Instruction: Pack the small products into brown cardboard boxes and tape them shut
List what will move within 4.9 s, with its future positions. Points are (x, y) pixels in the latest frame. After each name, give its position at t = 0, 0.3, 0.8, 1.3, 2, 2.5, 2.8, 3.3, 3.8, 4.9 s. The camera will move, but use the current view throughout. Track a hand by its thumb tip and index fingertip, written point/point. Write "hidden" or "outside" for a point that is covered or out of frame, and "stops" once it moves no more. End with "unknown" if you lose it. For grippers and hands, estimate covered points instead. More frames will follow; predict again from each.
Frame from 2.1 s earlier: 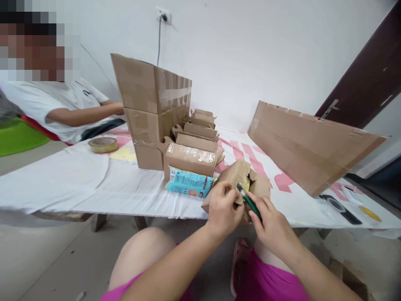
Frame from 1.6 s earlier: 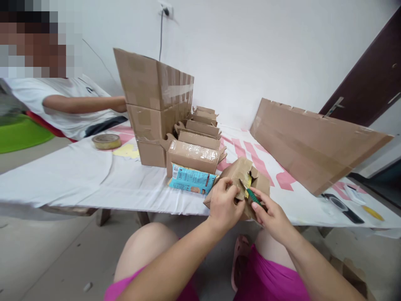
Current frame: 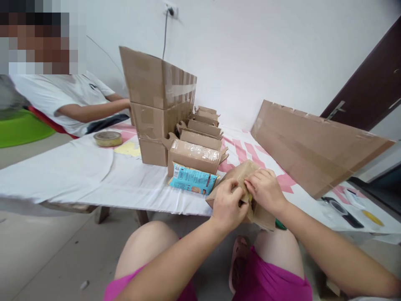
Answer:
right hand: (246, 180)/(247, 184) (247, 178)/(248, 182) (245, 177)/(246, 180) (245, 177)/(245, 181) (248, 179)/(248, 183) (244, 177)/(245, 179) (250, 178)/(251, 180) (242, 178)/(246, 181) (263, 175)/(264, 176) (246, 176)/(247, 178)

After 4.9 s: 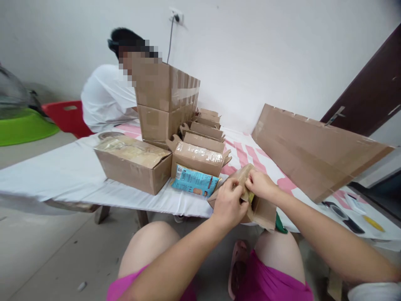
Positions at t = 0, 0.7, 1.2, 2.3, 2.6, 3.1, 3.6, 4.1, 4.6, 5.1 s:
small cardboard box with torn flap: (247, 196) (248, 194) (250, 195) (246, 192) (244, 191) (245, 191) (246, 189) (238, 187) (241, 195) (237, 196)
yellow snack box: (253, 188) (253, 188) (253, 188) (253, 188) (253, 188) (253, 188) (253, 188) (253, 188) (245, 192) (243, 193)
left hand: (242, 200)/(244, 194) (243, 202)/(245, 197) (244, 201)/(246, 196) (236, 192)/(236, 189) (235, 189)/(233, 185) (235, 188)/(232, 184) (234, 188)/(233, 185) (220, 174)/(218, 178) (235, 184)/(221, 169) (200, 188)/(192, 181)
right hand: (247, 178)/(249, 181) (247, 180)/(253, 184) (254, 183)/(258, 186) (281, 186)/(284, 190) (316, 205)/(315, 206) (300, 230)/(297, 228) (306, 230)/(301, 220) (288, 177)/(287, 174) (248, 198)/(233, 185) (250, 199)/(238, 188)

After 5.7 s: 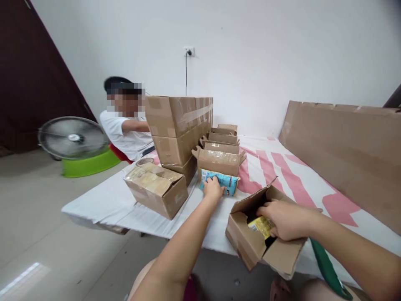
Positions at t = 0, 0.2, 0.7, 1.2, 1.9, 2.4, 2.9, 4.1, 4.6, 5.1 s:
small cardboard box with torn flap: (260, 230) (260, 230) (260, 230) (266, 224) (265, 221) (260, 217) (245, 210) (208, 181) (208, 178) (208, 178)
yellow snack box: (262, 227) (261, 226) (262, 222) (259, 218) (261, 198) (264, 198) hidden (245, 199) (250, 199) (263, 181)
blue snack packet: (219, 182) (220, 175) (221, 169) (235, 173) stops
left hand: (225, 187)/(216, 182) (226, 179)/(217, 174) (229, 172)/(222, 168) (269, 276)/(246, 207) (248, 237)/(233, 194) (237, 228)/(225, 188) (224, 217)/(215, 183) (219, 196)/(214, 182) (239, 205)/(235, 193) (256, 189)/(246, 179)
right hand: (274, 235)/(260, 220) (272, 232)/(259, 220) (272, 232)/(259, 215) (271, 225)/(262, 214) (264, 199)/(255, 188) (273, 202)/(262, 190) unknown

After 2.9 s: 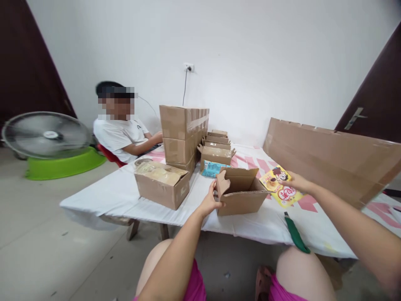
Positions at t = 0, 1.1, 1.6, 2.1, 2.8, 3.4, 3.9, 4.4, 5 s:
small cardboard box with torn flap: (241, 193) (210, 175) (210, 171) stops
yellow snack box: hidden (237, 192) (241, 192) (251, 178) (209, 189) (206, 184) stops
taped cardboard box: (162, 183) (162, 183) (162, 183) (162, 183) (162, 183) (162, 183) (162, 183) (163, 185) (181, 208)
left hand: (223, 203)/(214, 178) (216, 190)/(212, 179) (233, 197)/(229, 188) (247, 183)/(239, 176) (205, 193)/(198, 182) (216, 194)/(208, 188) (222, 199)/(213, 188) (151, 170)/(138, 167) (169, 192)/(157, 187)

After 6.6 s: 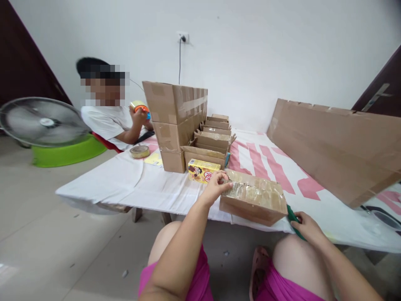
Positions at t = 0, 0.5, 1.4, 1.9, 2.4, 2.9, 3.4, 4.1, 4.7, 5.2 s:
green utility knife: (293, 219) (282, 176) (265, 182) (269, 182) (267, 184) (272, 194) (282, 203) (297, 217) stops
left hand: (232, 184)/(227, 183) (232, 185)/(232, 181) (232, 184)/(232, 180) (231, 184)/(232, 180) (231, 183)/(232, 180) (231, 183)/(232, 180) (233, 182)/(233, 179) stops
right hand: (293, 220)/(292, 215) (285, 181)/(282, 172) (275, 182)/(271, 182) (277, 185)/(269, 181) (277, 187)/(267, 185) (278, 192)/(272, 192) unknown

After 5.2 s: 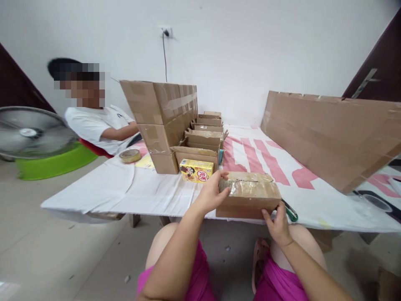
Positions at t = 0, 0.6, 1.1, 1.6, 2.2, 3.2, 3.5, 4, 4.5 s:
left hand: (227, 187)/(227, 175) (232, 186)/(233, 180) (225, 179)/(230, 178) (228, 179)/(228, 179) (225, 178)/(229, 178) (235, 186)/(232, 181) stops
right hand: (264, 209)/(271, 200) (282, 205)/(293, 192) (232, 211)/(229, 192) (234, 203)/(229, 187) (255, 191)/(254, 182) (260, 186)/(257, 189) (261, 185)/(257, 186) (260, 186)/(255, 188) (302, 171)/(301, 171)

